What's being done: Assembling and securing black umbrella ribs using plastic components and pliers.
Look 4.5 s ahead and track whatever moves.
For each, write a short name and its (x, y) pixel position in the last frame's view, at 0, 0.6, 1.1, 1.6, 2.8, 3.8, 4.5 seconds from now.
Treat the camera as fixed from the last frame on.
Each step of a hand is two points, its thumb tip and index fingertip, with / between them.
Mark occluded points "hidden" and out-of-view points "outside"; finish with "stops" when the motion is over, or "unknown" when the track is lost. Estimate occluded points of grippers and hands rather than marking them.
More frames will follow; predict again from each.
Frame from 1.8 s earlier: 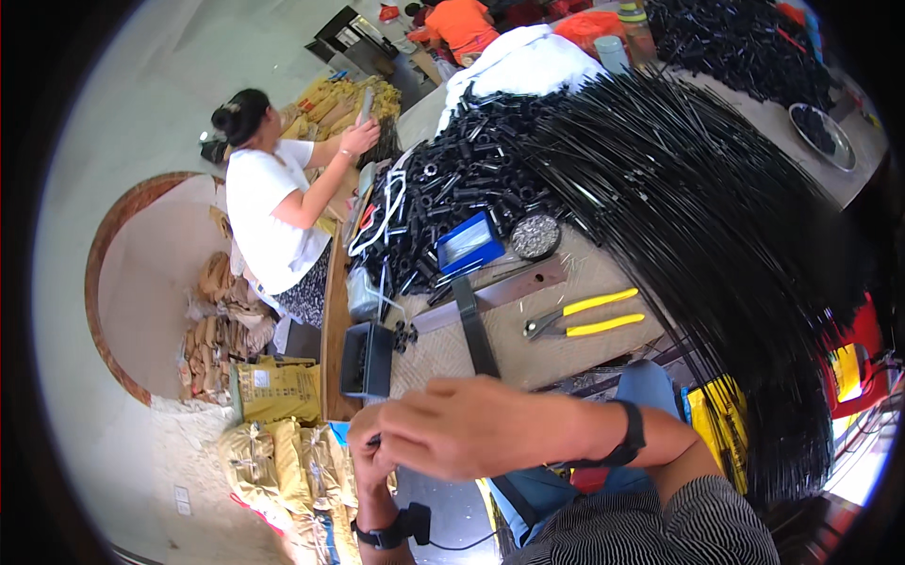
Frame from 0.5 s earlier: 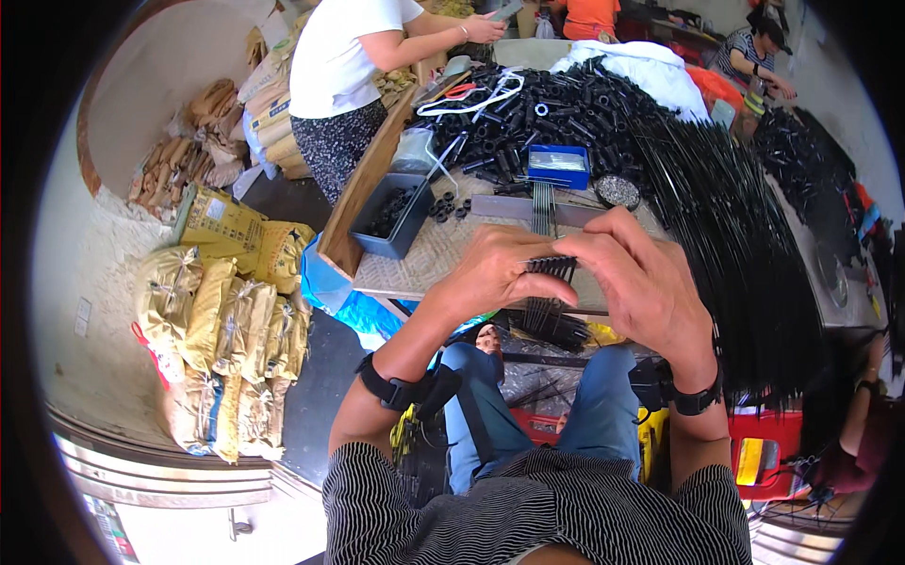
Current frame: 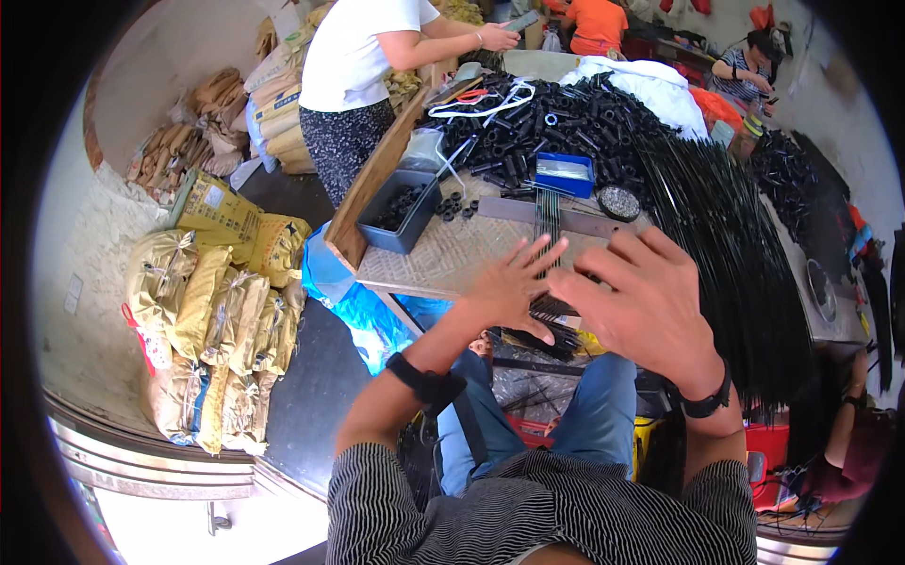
bundle of black umbrella ribs: (549, 261) (562, 357) (511, 329) (518, 332) (542, 399) stops
left hand: (550, 331)/(568, 267) (538, 334)/(565, 293) (482, 319)/(461, 287) (521, 416)/(523, 388) (553, 336)/(567, 339) (554, 342)/(562, 351) (557, 342)/(563, 353)
right hand: (582, 304)/(573, 286) (627, 451)/(620, 444) (638, 461)/(642, 431) (523, 438)/(516, 433) (526, 188)/(522, 186) (650, 206)/(651, 197) (622, 158)/(620, 154)

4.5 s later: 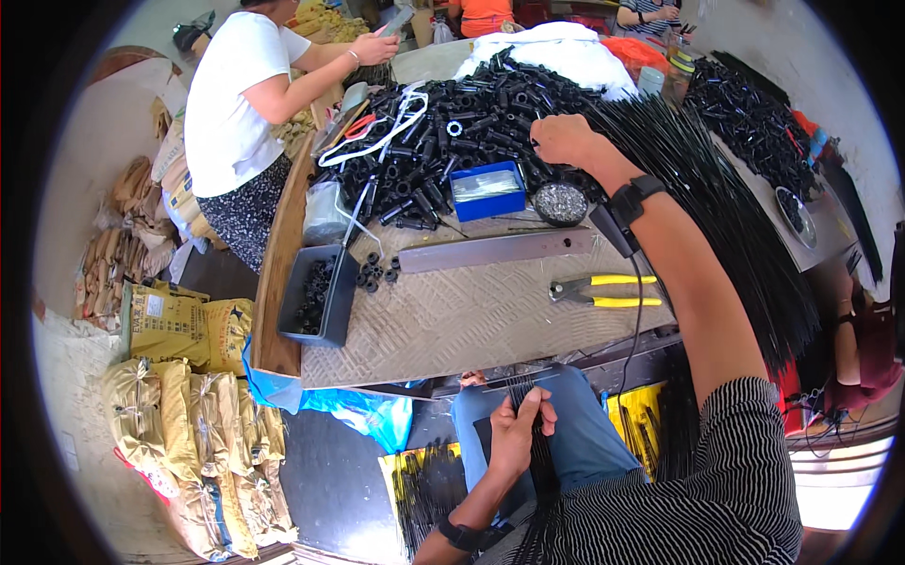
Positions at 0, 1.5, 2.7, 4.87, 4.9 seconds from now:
bundle of black umbrella ribs: (542, 459) (533, 456) (533, 458) (560, 505) (560, 506)
left hand: (534, 391)/(545, 396) (528, 390)/(539, 397) (527, 393)/(538, 398) (533, 427)/(534, 419) (536, 430)/(535, 419)
right hand: (549, 146)/(545, 142) (516, 136)/(506, 118) (519, 139)/(503, 136) (541, 372)/(526, 363) (541, 374)/(526, 364)

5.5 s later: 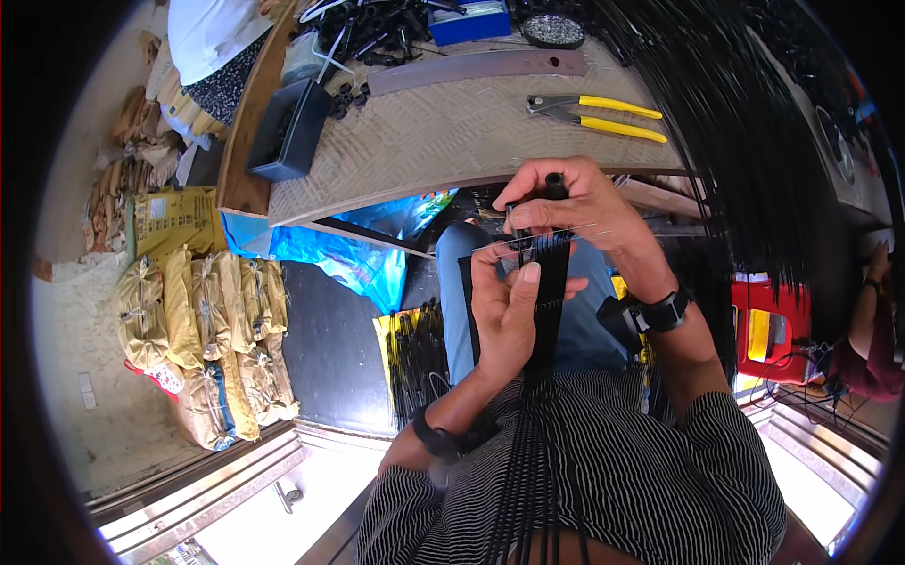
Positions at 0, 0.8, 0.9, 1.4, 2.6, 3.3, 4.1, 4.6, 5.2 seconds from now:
bundle of black umbrella ribs: (542, 374) (531, 360) (530, 360) (523, 367) (528, 370) (515, 371) stops
short black plastic hub: (518, 226) (500, 213) (498, 214) (484, 223) (468, 232) (488, 230) (497, 223) (492, 227) hidden
long black plastic runner tube: (556, 188) (588, 248) (588, 252) (573, 258) (538, 264) (599, 200) (485, 171) (476, 185) (466, 200)
left hand: (531, 267)/(516, 248) (510, 246)/(501, 219) (511, 249)/(500, 220) (498, 256)/(485, 227) (470, 259)/(475, 236) (491, 258)/(489, 223) (497, 249)/(498, 224) (497, 243)/(490, 232) (471, 257)/(482, 233)
right hand: (514, 220)/(503, 205) (568, 208)/(559, 198) (570, 211)/(565, 197) (554, 225)/(544, 208) (497, 269)/(495, 260) (597, 158)/(568, 173) (480, 205)/(470, 161) (465, 216)/(463, 166) (482, 283)/(527, 173)

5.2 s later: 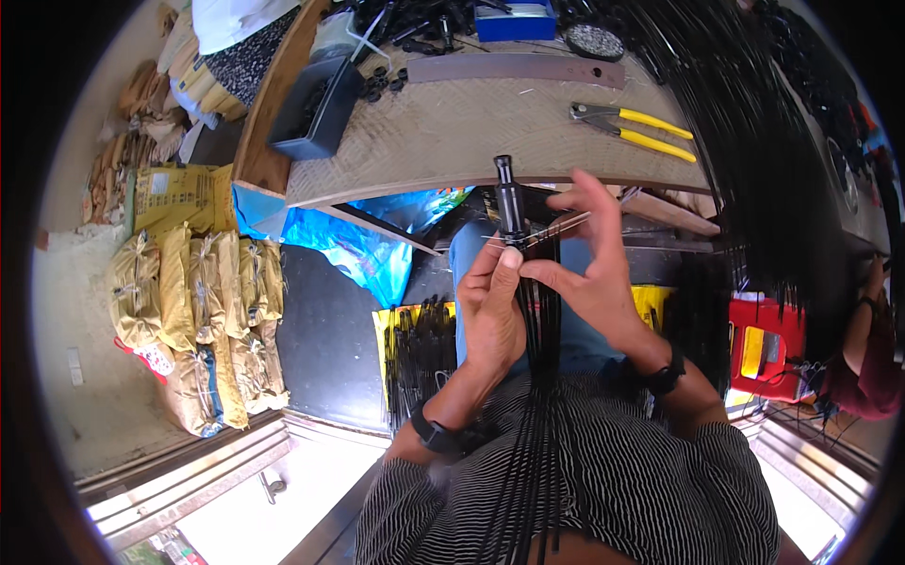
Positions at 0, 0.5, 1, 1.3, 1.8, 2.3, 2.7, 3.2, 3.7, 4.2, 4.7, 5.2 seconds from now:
bundle of black umbrella ribs: (544, 374) (553, 380) (549, 376) (555, 380) (561, 381) (560, 384) (546, 377) (478, 299) (444, 308) stops
long black plastic runner tube: (509, 198) (499, 211) (473, 209) (467, 217) (467, 219) (455, 229) (466, 225) (472, 204) (391, 244) (392, 259) (386, 264) (392, 280)
left hand: (511, 254)/(520, 232) (519, 266)/(521, 232) (483, 261)/(495, 234) (477, 269)/(489, 243) (479, 277)/(491, 241) (465, 283)/(486, 244) (464, 285)/(485, 249) (479, 255)/(449, 218) (413, 278)/(405, 258) (416, 286)/(412, 259) (403, 295)/(408, 275) (407, 301)/(423, 276)
right hand: (521, 280)/(572, 178) (494, 228)/(476, 197) (511, 278)/(533, 240) (504, 283)/(521, 259) (515, 288)/(514, 278) (507, 290)/(500, 289) (515, 290)/(496, 282) (487, 265)/(492, 249) (445, 283)/(449, 266) (437, 294)/(440, 276) (443, 294)/(447, 283) (443, 311)/(449, 298)

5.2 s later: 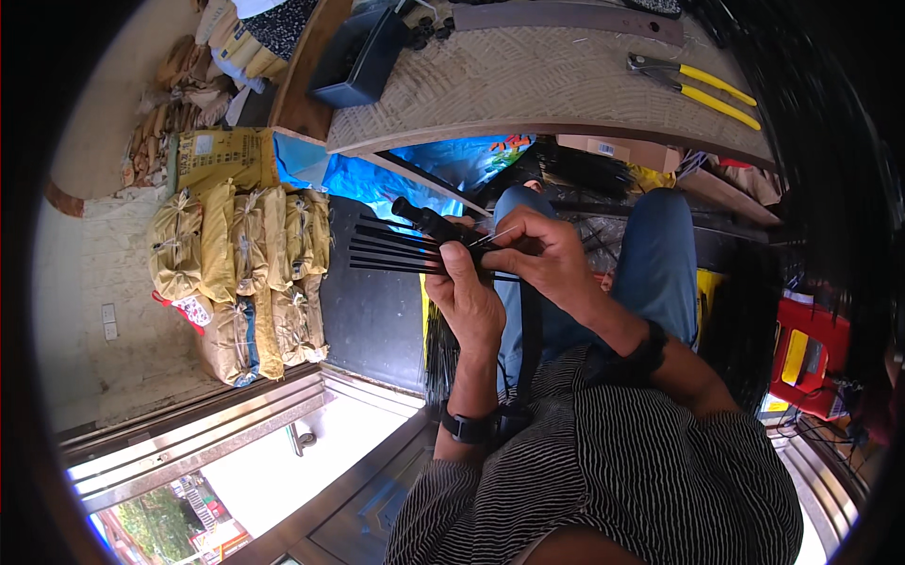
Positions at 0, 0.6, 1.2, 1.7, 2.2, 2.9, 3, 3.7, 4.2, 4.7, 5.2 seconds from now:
bundle of black umbrella ribs: (484, 266) (485, 283) (489, 306) (491, 261) (516, 229) (542, 288) (545, 288) (524, 256) (540, 303) (545, 336) (539, 313)
long black plastic runner tube: (430, 223) (429, 249) (452, 288) (466, 239) (502, 253) (553, 273) (558, 274) (534, 243) (565, 287) (566, 326) (554, 303)
yellow-handled pliers: (683, 81) (683, 81) (683, 81) (683, 81) (680, 93) (645, 243) (646, 243) (642, 247) (668, 304) (667, 351) (666, 324)
left hand: (445, 246)/(465, 222) (453, 265)/(482, 243) (483, 322)/(502, 276) (521, 234)/(501, 223) (546, 213)/(543, 224) (573, 295)/(562, 273) (576, 293)/(568, 273) (558, 265)/(548, 249) (588, 325)/(584, 236) (585, 373)/(617, 306) (588, 358)/(612, 283)
right hand: (485, 261)/(493, 248) (491, 275)/(508, 255) (502, 303)/(516, 268) (528, 252)/(515, 232) (694, 113)/(711, 106) (683, 214)/(667, 180) (683, 213)/(660, 177) (654, 214)/(655, 217) (697, 347)/(671, 305) (705, 396)/(670, 362) (703, 366)/(664, 302)

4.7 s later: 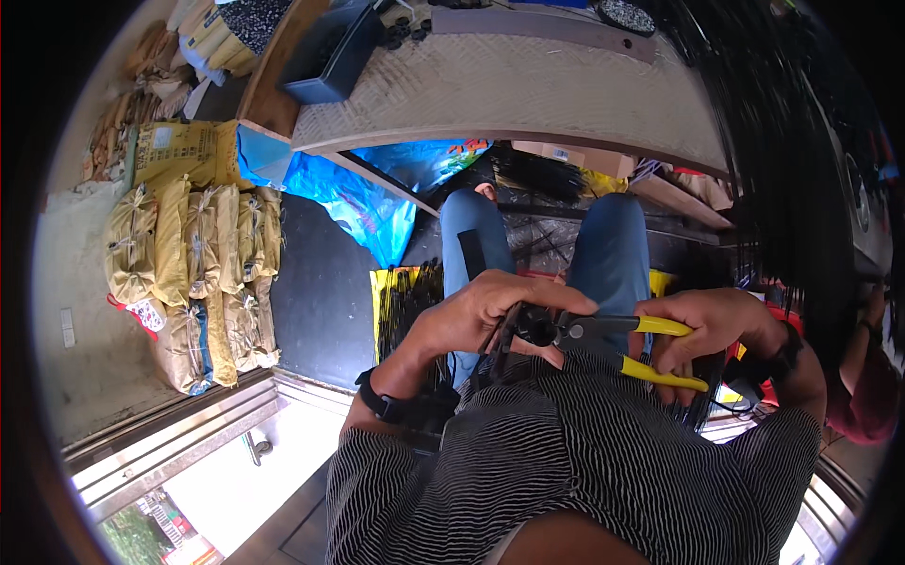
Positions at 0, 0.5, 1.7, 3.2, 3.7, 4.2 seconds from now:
bundle of black umbrella ribs: (515, 332) (509, 310) (443, 286) (450, 265) (453, 240) (433, 230)
long black plastic runner tube: (534, 322) (523, 301) (435, 273) (459, 246) (493, 198) (446, 183)
yellow-handled pliers: (629, 343) (629, 318) (556, 244) (571, 253) (586, 279) (558, 248)
left hand: (553, 365)/(583, 302) (555, 351)/(577, 281) (489, 273)/(445, 190) (508, 270)/(508, 234) (432, 226)/(524, 215) (415, 209)/(502, 218)
right hand: (667, 382)/(631, 353) (664, 354)/(625, 299) (580, 230)/(559, 199) (608, 266)/(582, 241) (615, 307)/(603, 328) (566, 270)/(564, 250)

